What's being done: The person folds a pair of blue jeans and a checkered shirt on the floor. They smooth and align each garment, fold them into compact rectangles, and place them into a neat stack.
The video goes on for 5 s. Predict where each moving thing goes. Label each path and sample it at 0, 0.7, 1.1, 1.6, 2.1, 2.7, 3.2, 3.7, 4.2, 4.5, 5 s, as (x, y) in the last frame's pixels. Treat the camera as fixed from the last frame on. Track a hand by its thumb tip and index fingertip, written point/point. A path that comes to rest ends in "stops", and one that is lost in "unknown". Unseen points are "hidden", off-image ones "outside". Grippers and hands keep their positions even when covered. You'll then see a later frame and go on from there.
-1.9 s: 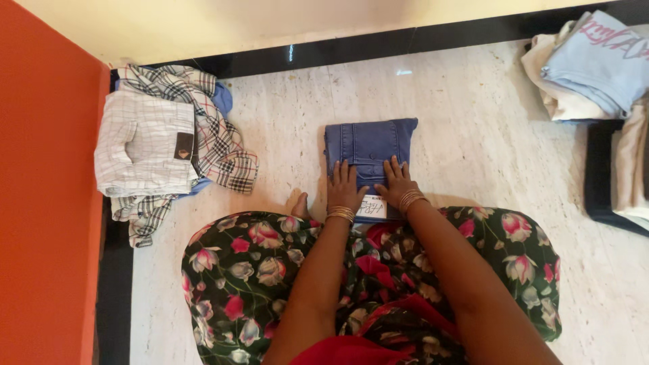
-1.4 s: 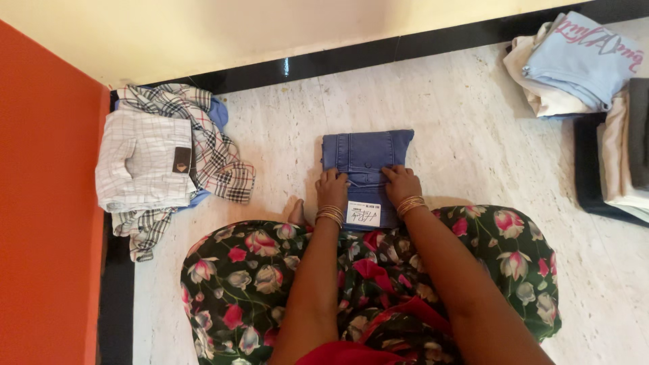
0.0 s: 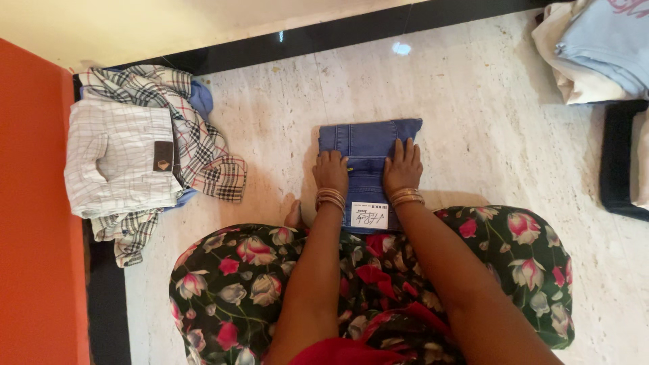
blue jeans: (367, 175) (364, 174) (365, 175) (368, 180) (369, 180) (358, 172) (358, 171) (360, 173) (354, 174) stops
left hand: (347, 159)/(340, 157) (364, 180)/(356, 156) (363, 180)/(354, 157) (367, 197)/(337, 172) (365, 205)/(336, 166) (363, 180)/(327, 153) (364, 179)/(329, 153) (368, 183)/(334, 153) (368, 189)/(338, 154) stops
right hand: (387, 159)/(399, 142) (355, 179)/(361, 154) (357, 172)/(375, 148) (373, 172)/(400, 151) (376, 188)/(400, 164) (368, 160)/(380, 143) (384, 145)/(407, 135) (384, 180)/(414, 162) (391, 220)/(416, 178) (396, 229)/(411, 178) (402, 209)/(412, 177)

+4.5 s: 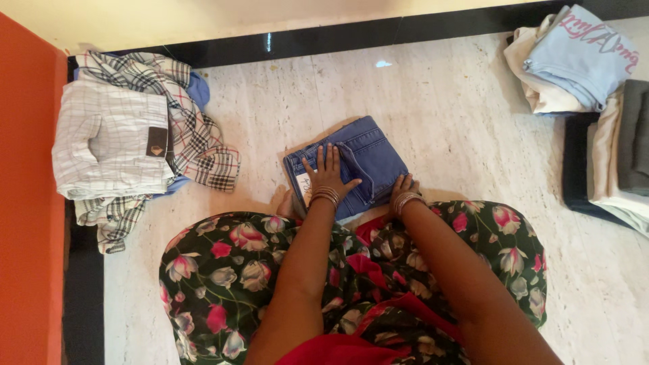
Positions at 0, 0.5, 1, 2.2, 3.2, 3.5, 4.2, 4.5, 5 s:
left hand: (362, 182)/(334, 148) (363, 178)/(337, 151) (366, 183)/(353, 156) (366, 187)/(344, 152) (369, 196)/(346, 152) stops
right hand: (384, 224)/(400, 176) (391, 205)/(400, 175) (391, 206)/(401, 175) (365, 178)/(362, 150) (356, 164)/(376, 140) stops

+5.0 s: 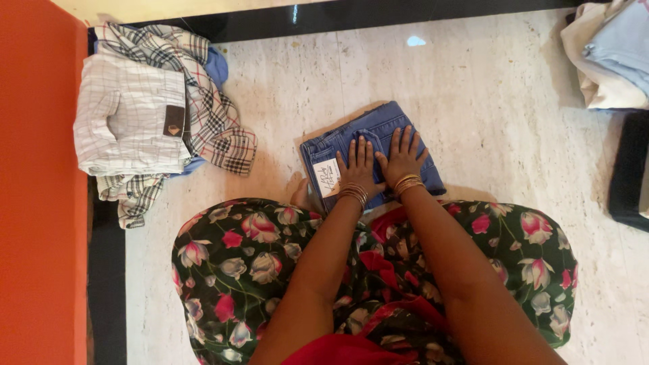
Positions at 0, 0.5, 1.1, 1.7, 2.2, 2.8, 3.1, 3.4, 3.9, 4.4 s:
blue jeans: (372, 158) (372, 158) (371, 159) (390, 180) (389, 180) (385, 159) (386, 163) (392, 180) (448, 210) (637, 230)
left hand: (387, 187)/(367, 141) (389, 186)/(367, 141) (345, 144)/(324, 122) (352, 184)/(326, 175) (352, 185)/(325, 174) (355, 167)/(326, 164) (351, 165)/(335, 161) (357, 172)/(346, 166) (391, 200)/(394, 189) (561, 233)/(562, 177)
right hand: (376, 153)/(399, 128) (376, 153)/(398, 129) (380, 175)/(398, 152) (394, 188)/(393, 195) (393, 189)/(396, 192) (400, 173)/(391, 175) (395, 184)/(386, 181) (403, 201)/(400, 189) (467, 256)/(465, 231) (615, 282)/(609, 260)

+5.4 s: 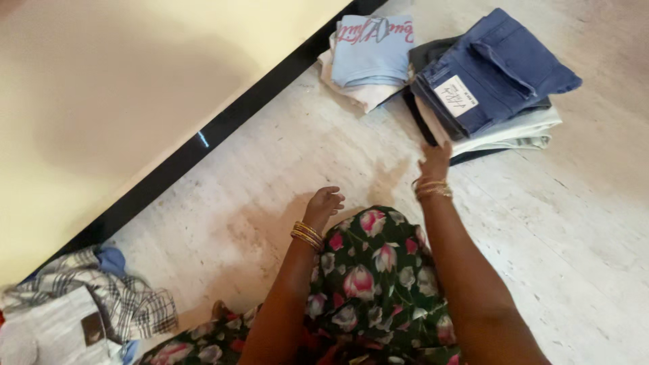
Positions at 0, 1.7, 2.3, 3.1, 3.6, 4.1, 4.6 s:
white checkered trousers: (53, 331) (112, 280) (257, 190) (260, 209) (247, 245) (256, 261) (241, 257)
left hand: (340, 196)/(339, 190) (149, 262)/(153, 260) (113, 250)/(125, 237) (209, 252)/(188, 248) (237, 281)/(233, 245) (207, 272)/(199, 261) (96, 321)/(81, 326)
right hand: (424, 144)/(441, 140) (284, 273)/(274, 250) (361, 188)/(360, 180) (287, 229)/(287, 202) (280, 276)/(267, 264) (310, 231)/(305, 224) (342, 182)/(340, 182)

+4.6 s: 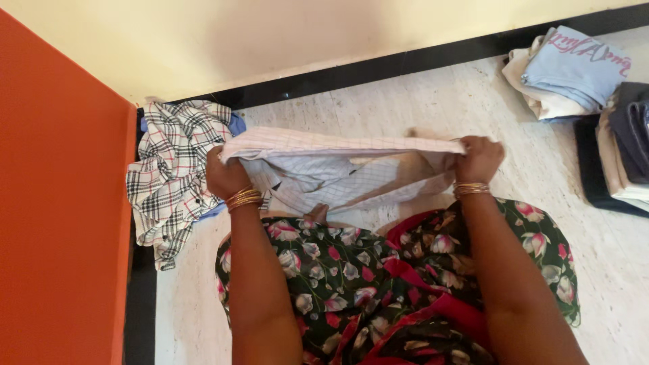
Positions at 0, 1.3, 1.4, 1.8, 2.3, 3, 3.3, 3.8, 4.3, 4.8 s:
white checkered trousers: (345, 167) (368, 144) (370, 143) (376, 146) (362, 147) (320, 159) (329, 153) (336, 156) (331, 159) (309, 133)
left hand: (229, 151)/(219, 148) (260, 148)/(243, 147) (261, 151)/(245, 152) (267, 156)/(256, 171) (227, 139)/(230, 150) (290, 156)/(280, 145) (292, 155)/(286, 145) (290, 137)/(297, 117) (283, 150)/(275, 141) (232, 101)/(198, 87)
right hand: (463, 147)/(462, 146) (458, 125)/(473, 106) (460, 126)/(473, 110) (500, 139)/(512, 134) (479, 159)/(493, 163) (478, 147)/(471, 133) (508, 122)/(503, 110) (522, 125)/(523, 109) (519, 116)/(523, 100) (532, 72)/(554, 58)

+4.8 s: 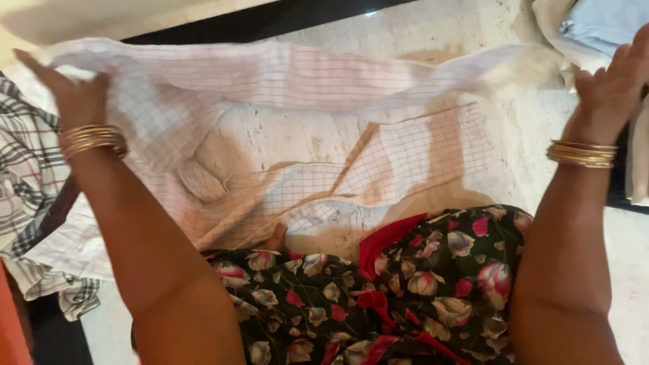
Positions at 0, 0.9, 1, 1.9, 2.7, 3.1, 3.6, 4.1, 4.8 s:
white checkered trousers: (248, 142) (278, 154) (272, 158) (278, 144) (255, 168) (276, 175) (274, 173) (265, 157) (264, 154)
left hand: (105, 80)/(23, 57) (263, 173)/(253, 168) (271, 178)/(261, 174) (310, 189)/(267, 154) (315, 218)/(293, 195) (331, 233)/(306, 212) (340, 233)/(321, 207) (322, 210)/(310, 193) (323, 184)/(290, 170)
right hand: (602, 58)/(642, 31) (542, 111)/(581, 104) (534, 117)/(592, 108) (418, 166)/(432, 125) (317, 273)/(314, 269) (339, 265)/(335, 256) (350, 237)/(343, 217) (388, 197)/(386, 170) (375, 167)/(373, 159)

